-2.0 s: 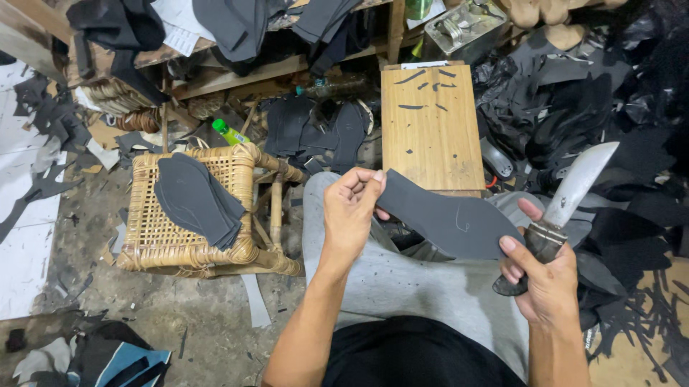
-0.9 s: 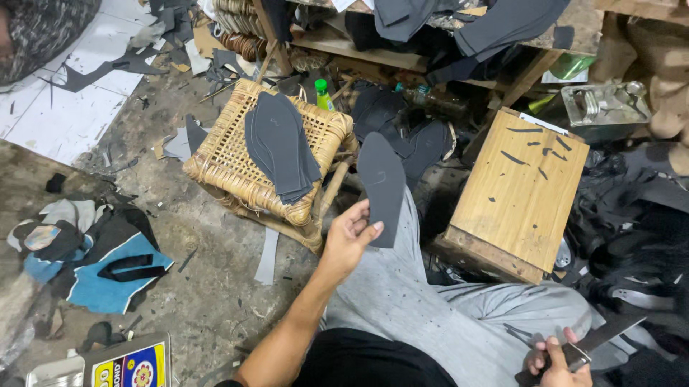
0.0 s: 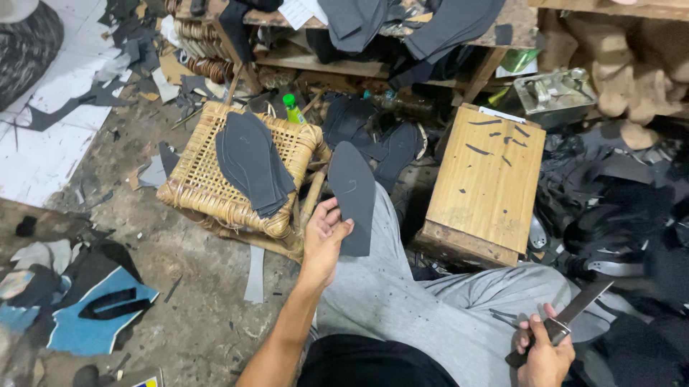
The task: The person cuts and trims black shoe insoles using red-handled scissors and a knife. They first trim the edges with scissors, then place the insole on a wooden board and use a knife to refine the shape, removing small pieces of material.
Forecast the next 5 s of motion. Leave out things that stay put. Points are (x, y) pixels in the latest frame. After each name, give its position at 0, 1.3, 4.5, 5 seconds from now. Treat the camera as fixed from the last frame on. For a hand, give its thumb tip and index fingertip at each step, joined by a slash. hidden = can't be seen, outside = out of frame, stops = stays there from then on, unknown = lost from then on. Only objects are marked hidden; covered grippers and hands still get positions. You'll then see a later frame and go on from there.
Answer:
knife with dark handle: (562, 320) (594, 347) hidden (554, 334)
black insole with pen mark: (352, 197) (366, 231) (252, 158) (252, 158)
left hand: (351, 222)/(345, 198) (350, 257)/(352, 219) (389, 217)/(377, 191) (374, 213)/(364, 188)
right hand: (533, 317)/(548, 305) (549, 338)/(574, 323) unknown

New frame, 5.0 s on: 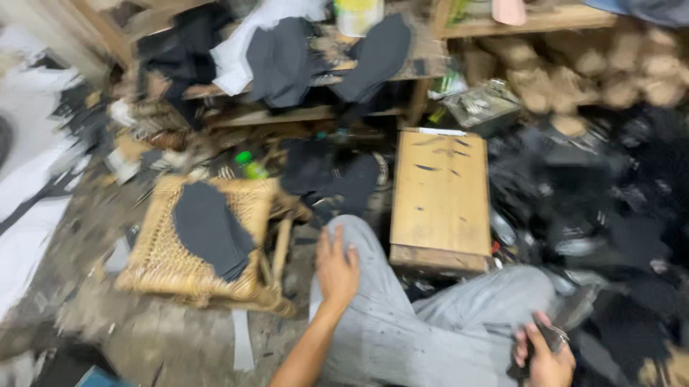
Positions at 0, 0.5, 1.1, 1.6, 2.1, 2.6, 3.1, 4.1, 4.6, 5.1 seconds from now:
knife with dark handle: (558, 328) (512, 312) (528, 324) (544, 310) (436, 190) (434, 189) (428, 189) (515, 287) (497, 291) (472, 280)
black insole: (376, 57) (376, 57) (376, 57) (376, 57) (376, 57) (376, 50) (381, 49) (462, 227) (422, 172) (426, 199)
left hand: (353, 247)/(338, 225) (323, 233)/(310, 211) (338, 227)/(328, 203) (354, 211)/(348, 208) (354, 213)/(350, 206) (367, 95)/(350, 71) (357, 69)/(352, 53) (452, 226)/(464, 206) (419, 160)/(419, 145) (419, 214)/(418, 196)
right hand: (529, 324)/(538, 309) (489, 312)/(498, 301) (503, 321)/(509, 310) (516, 312)/(530, 301) (441, 209)/(456, 184) (438, 214)/(451, 187) (432, 211)/(447, 185) (490, 297)/(506, 282) (476, 307)/(492, 289) (460, 293)/(474, 270)

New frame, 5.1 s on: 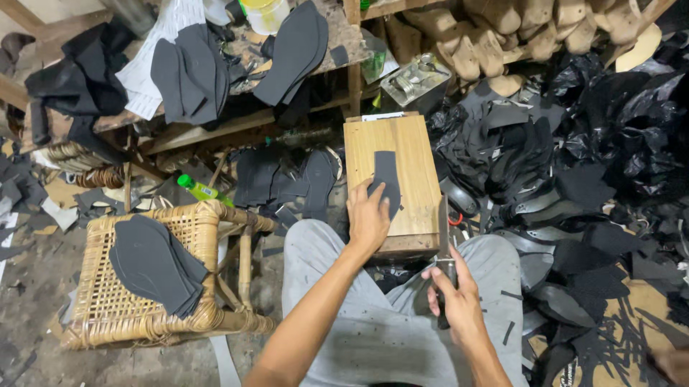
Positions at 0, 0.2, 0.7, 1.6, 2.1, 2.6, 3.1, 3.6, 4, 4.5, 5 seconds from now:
knife with dark handle: (444, 256) (448, 253) (436, 219) (423, 212) (421, 207) (416, 201) (413, 199) (411, 196) (410, 195) (409, 192) (407, 190)
left hand: (383, 202)/(379, 184) (371, 204)/(365, 184) (394, 199)/(380, 179) (381, 177)/(366, 157) (382, 181)/(366, 158) stops
right hand: (434, 272)/(445, 245) (444, 262)/(442, 246) (431, 241)/(441, 215) (426, 232)/(428, 210) (422, 229)/(426, 207) (417, 227)/(423, 205) (414, 225)/(420, 203) (411, 224)/(416, 201) (411, 222)/(416, 200) (409, 220)/(414, 197) (408, 217)/(413, 195)

